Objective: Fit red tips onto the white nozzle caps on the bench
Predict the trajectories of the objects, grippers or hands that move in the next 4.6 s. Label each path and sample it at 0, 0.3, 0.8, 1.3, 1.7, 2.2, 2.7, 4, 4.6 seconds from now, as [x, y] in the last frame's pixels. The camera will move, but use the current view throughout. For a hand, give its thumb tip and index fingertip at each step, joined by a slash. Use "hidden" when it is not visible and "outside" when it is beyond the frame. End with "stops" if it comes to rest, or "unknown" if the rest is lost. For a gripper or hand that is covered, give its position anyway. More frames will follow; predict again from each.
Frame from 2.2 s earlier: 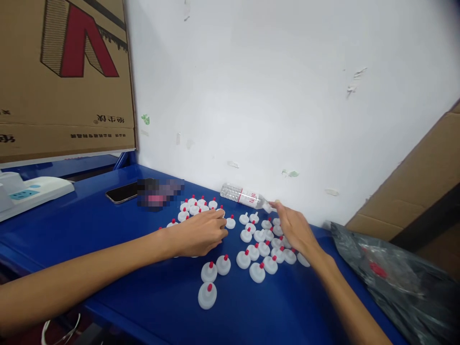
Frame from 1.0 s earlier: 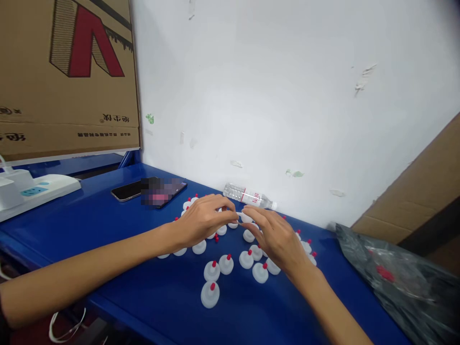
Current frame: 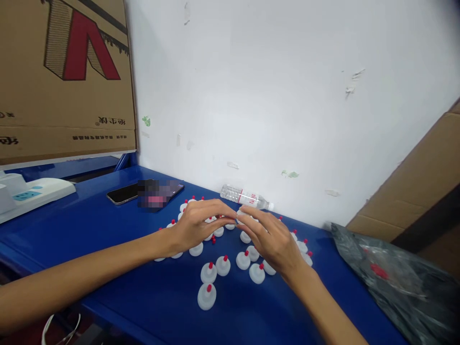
white nozzle cap: [242, 216] [241, 218] [241, 221] [235, 225] [237, 224] stops
white nozzle cap: hidden hidden hidden hidden hidden hidden hidden [261, 226] [241, 225]
left hand: [234, 222]/[239, 218] [239, 221]/[235, 218] [237, 217]/[246, 211] [239, 225]/[244, 226] [240, 223]/[244, 218] [222, 237]/[222, 237] [213, 240]/[212, 245] [217, 227]/[227, 232] [219, 221]/[233, 225]
right hand: [248, 224]/[238, 217] [244, 225]/[240, 223] [244, 229]/[240, 232] [236, 232]/[232, 234] [229, 237]/[225, 226] [244, 223]/[234, 222] [249, 220]/[245, 233] [258, 230]/[260, 224] [240, 230]/[239, 219]

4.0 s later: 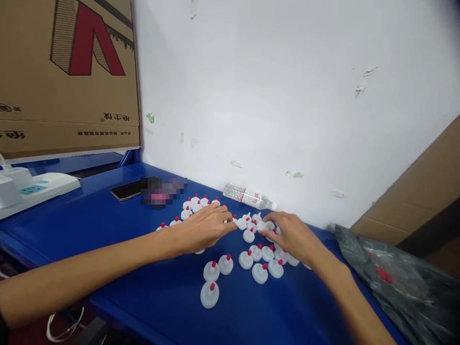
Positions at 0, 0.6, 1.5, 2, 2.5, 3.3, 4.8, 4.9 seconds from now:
white nozzle cap: [264, 226] [245, 224] [234, 223] [234, 224] [267, 216] hidden hidden hidden
left hand: [221, 226]/[230, 230] [222, 220]/[236, 224] [241, 239]/[253, 206] [243, 240]/[256, 213] [227, 232]/[219, 233] [211, 235]/[211, 239] [217, 239]/[216, 238] [218, 239]/[217, 238]
right hand: [261, 230]/[263, 224] [244, 229]/[243, 218] [250, 227]/[233, 220] [253, 227]/[234, 219] [267, 216]/[265, 212] [259, 225]/[262, 231] [248, 226]/[241, 219] [249, 223]/[243, 217]

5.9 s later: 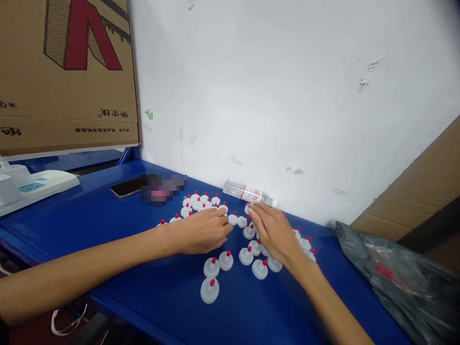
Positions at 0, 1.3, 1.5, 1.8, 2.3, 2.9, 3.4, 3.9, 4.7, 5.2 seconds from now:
white nozzle cap: [249, 209] [247, 220] [245, 223] [243, 221] [246, 218] [241, 222] hidden hidden hidden [251, 226]
left hand: [224, 239]/[220, 236] [227, 212]/[237, 213] [225, 213]/[236, 217] [230, 215]/[237, 217] [235, 218]/[238, 217] [238, 229]/[237, 231] [243, 231]/[241, 216] [240, 230]/[244, 219] [240, 227]/[240, 222] [231, 212]/[223, 214]
right hand: [251, 213]/[245, 207] [241, 223]/[241, 215] [240, 224]/[238, 220] [242, 225]/[238, 222] [247, 226]/[238, 221] [230, 242]/[237, 219] [231, 239]/[234, 210] [231, 238]/[236, 206] [234, 233]/[235, 207] [249, 219]/[242, 210]

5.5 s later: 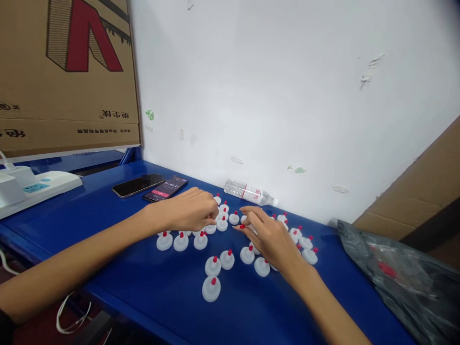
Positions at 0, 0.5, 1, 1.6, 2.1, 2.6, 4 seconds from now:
white nozzle cap: [249, 228] [239, 235] [236, 241] stops
white nozzle cap: hidden hidden hidden [257, 213] [263, 206] [261, 212] [244, 210]
small red tip: hidden hidden hidden hidden [209, 232] hidden [235, 209]
left hand: [213, 219]/[205, 223] [202, 227]/[206, 234] [199, 227]/[202, 236] [203, 227]/[207, 234] [206, 224]/[211, 233] [205, 229]/[207, 235] [233, 210]/[238, 209]
right hand: [241, 224]/[244, 225] [232, 232]/[240, 232] [260, 209]/[256, 209] [257, 214]/[253, 212] [265, 205]/[261, 204] [256, 211]/[257, 206] [251, 220]/[241, 217]

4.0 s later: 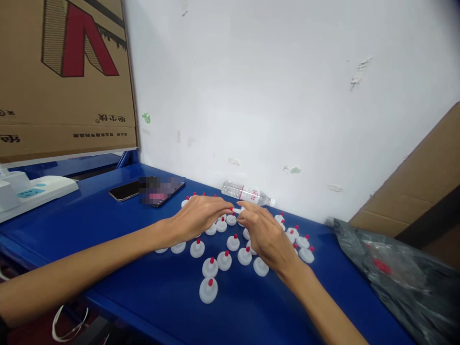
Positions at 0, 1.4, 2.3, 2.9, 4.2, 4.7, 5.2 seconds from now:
white nozzle cap: [239, 211] [292, 207] hidden hidden hidden hidden hidden
left hand: [229, 211]/[235, 210] [229, 232]/[228, 232] [238, 286]/[259, 266] [245, 297]/[270, 291] [243, 281]/[255, 264] [219, 191]/[226, 187] [204, 176]/[217, 196]
right hand: [247, 221]/[237, 218] [287, 200]/[278, 197] [268, 207]/[251, 212] [264, 205]/[244, 210] [267, 204]/[247, 208] stops

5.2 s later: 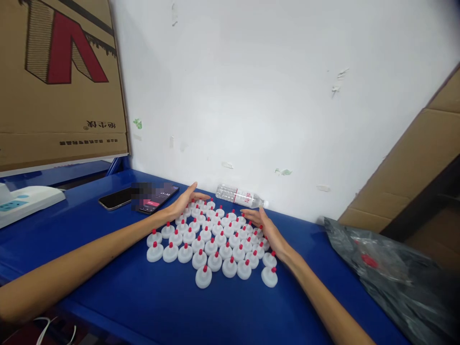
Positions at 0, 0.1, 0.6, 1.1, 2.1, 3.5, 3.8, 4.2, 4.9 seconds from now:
left hand: [197, 182]/[211, 201] [199, 182]/[214, 201] [198, 182]/[215, 192] [185, 248]/[193, 203] [213, 235]/[226, 214] [200, 195]/[202, 189] [203, 199]/[206, 192] [206, 203]/[209, 194] [209, 208]/[212, 198]
right hand: [263, 206]/[241, 211] [263, 206]/[241, 210] [265, 205]/[242, 211] [238, 263]/[238, 224] [255, 231]/[249, 217] [274, 223]/[266, 214] [270, 224]/[260, 217] stops

